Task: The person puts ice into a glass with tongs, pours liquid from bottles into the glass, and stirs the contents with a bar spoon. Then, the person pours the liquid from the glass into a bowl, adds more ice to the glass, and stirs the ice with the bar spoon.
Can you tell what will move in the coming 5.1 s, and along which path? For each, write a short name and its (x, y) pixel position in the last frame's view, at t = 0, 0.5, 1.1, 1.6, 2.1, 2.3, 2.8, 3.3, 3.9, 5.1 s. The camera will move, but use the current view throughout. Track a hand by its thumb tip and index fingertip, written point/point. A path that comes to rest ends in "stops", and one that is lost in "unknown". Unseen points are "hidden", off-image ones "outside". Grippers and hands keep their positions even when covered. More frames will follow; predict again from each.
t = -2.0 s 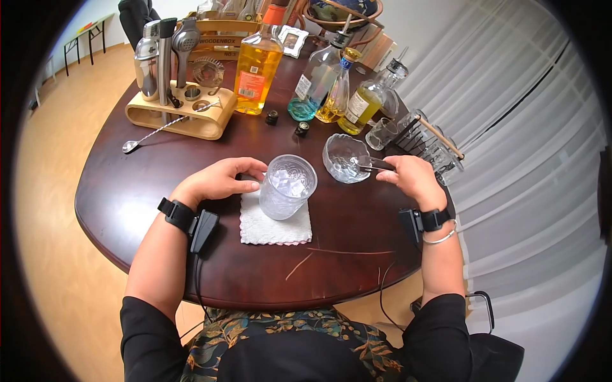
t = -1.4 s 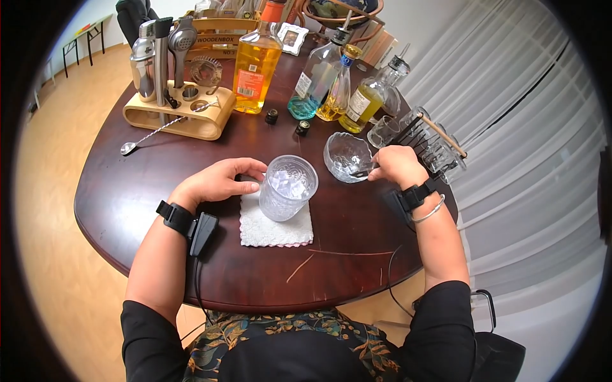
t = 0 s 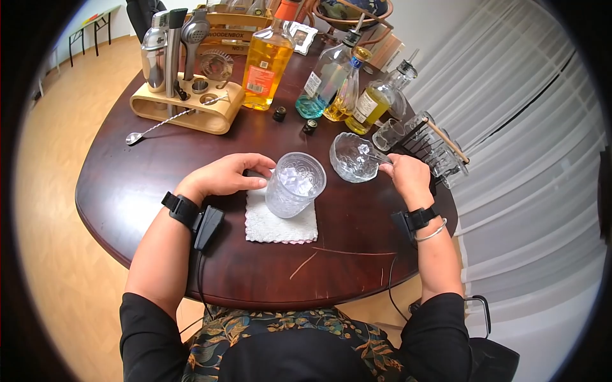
metal ice tongs: (378, 158) (379, 156) (374, 151) (374, 168) (364, 164) (360, 165) (371, 158) (374, 155) (376, 153) (368, 170)
clear ice cube: (363, 150) (363, 147) (357, 139) hidden hidden hidden (357, 155) (357, 149) (357, 143) hidden
right hand: (382, 168)/(391, 164) (382, 166)/(391, 160) (379, 168)/(380, 161) (367, 180)/(372, 161) (369, 174)/(375, 160) (363, 175)/(369, 163) (376, 168)/(384, 161) (376, 165)/(384, 159) (377, 164)/(383, 156) (373, 180)/(380, 166)

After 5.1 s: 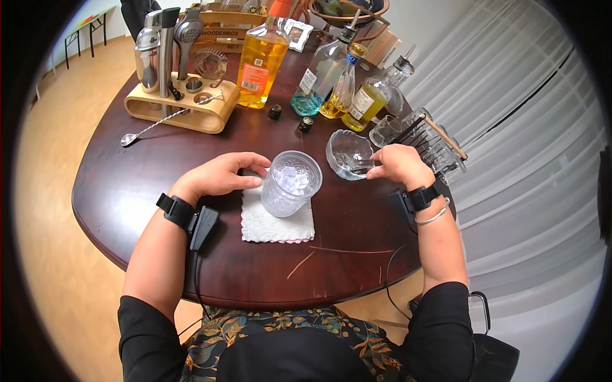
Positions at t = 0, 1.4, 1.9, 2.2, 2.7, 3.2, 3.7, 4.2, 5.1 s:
metal ice tongs: (365, 167) (374, 157) (344, 164) (334, 172) (380, 149) (375, 151) (369, 170) (365, 171) (408, 124)
small clear glass bowl: (350, 155) (350, 155) (350, 155) (350, 155) (350, 155) (350, 155) (350, 155) (353, 153) (387, 125)
clear ice cube: hidden (354, 151) (313, 161) (300, 175) hidden hidden hidden hidden hidden
right hand: (370, 177)/(377, 164) (379, 167)/(382, 163) (355, 178)/(351, 167) (341, 189)/(348, 168) (373, 171)/(378, 157) (369, 163)/(377, 152) (367, 175)/(377, 164) (359, 176)/(368, 167) (393, 140)/(403, 140)

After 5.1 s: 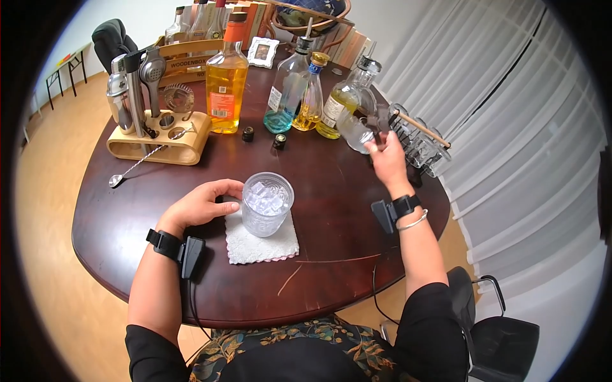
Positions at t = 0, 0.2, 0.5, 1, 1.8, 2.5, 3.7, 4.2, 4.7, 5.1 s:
metal ice tongs: (379, 124) (396, 108) (414, 104) (414, 115) (382, 130) (334, 202) (334, 177) stops
small clear glass bowl: (359, 129) (370, 114) (377, 105) (382, 106) (358, 129) (329, 170) stops
right hand: (366, 143)/(377, 141) (378, 124)/(387, 123) (389, 111)/(397, 112) (392, 111)/(397, 114) (368, 149)/(380, 144) (336, 199)/(345, 185) (261, 234)/(270, 176) (267, 232)/(276, 181) (278, 230)/(281, 167) (302, 56)/(322, 50)

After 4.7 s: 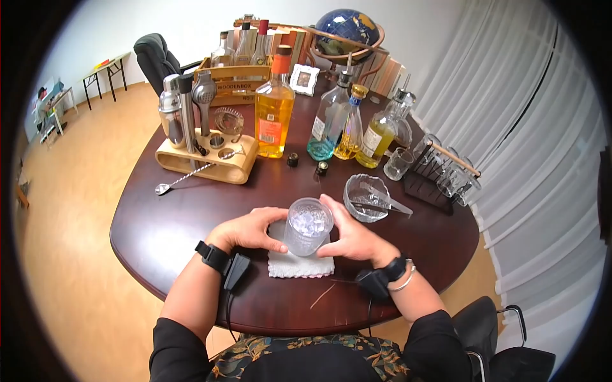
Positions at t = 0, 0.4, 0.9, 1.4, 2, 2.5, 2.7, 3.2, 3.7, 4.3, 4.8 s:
pale blue gin bottle with pourer: (330, 122) (330, 122) (326, 123) (374, 128) (416, 240) (415, 231) stops
left hand: (285, 253)/(293, 214) (285, 248)/(291, 217) (285, 244)/(292, 216) (285, 242)/(291, 217) stops
right hand: (318, 249)/(325, 194) (344, 90)/(361, 84) (331, 72)/(335, 78) (392, 51)/(394, 63) (377, 203)/(384, 188) (374, 220)/(375, 202) stops

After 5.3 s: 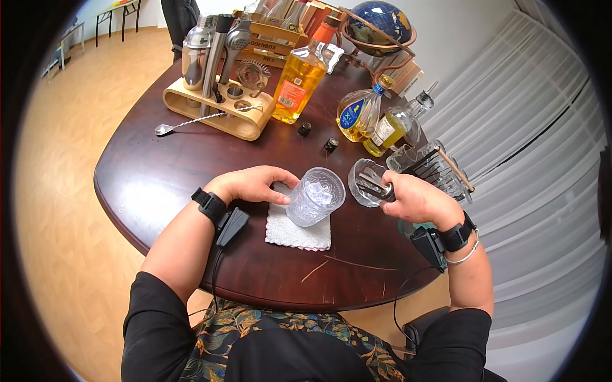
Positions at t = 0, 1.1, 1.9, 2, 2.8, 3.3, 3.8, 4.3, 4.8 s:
pale blue gin bottle with pourer: (415, 223) (371, 97) (337, 97) stops
round XO brandy bottle with gold cap: (360, 114) (360, 114) (360, 114) (360, 114) (369, 114) (419, 175) (395, 240) (402, 243) (396, 244)
right hand: (387, 206)/(387, 190) (400, 43)/(404, 46) (349, 52)/(363, 55) (358, 51)/(373, 55) (383, 81)/(390, 81) (448, 131)/(445, 129) (422, 215)/(429, 208) (443, 223)/(447, 186) (427, 203)/(431, 201)

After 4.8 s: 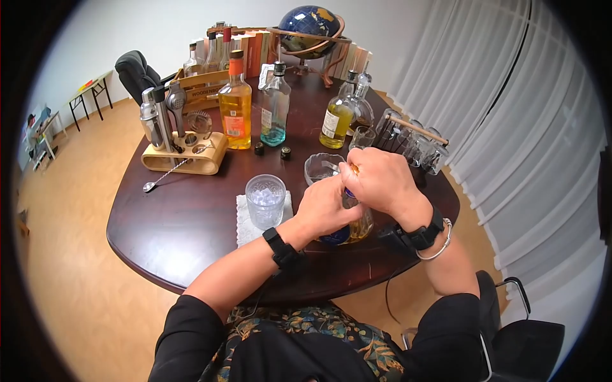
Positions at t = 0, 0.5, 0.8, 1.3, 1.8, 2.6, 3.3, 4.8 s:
round XO brandy bottle with gold cap: (348, 220) (346, 222) (345, 222) (340, 224) (336, 225) (338, 224) (343, 222) (332, 214)
left hand: (364, 206)/(354, 189) (361, 202)/(348, 192) (369, 198)/(353, 192) (366, 198)/(350, 190) (363, 198)/(350, 190) (351, 217)/(339, 189) (353, 235)/(350, 207) (346, 219)/(350, 193)
right hand: (343, 168)/(353, 166) (341, 177)/(353, 164) (338, 164)/(360, 162) (341, 172)/(351, 170) (337, 166)/(349, 167) (338, 187)/(356, 159) (322, 192)/(326, 176) (308, 187)/(308, 171)

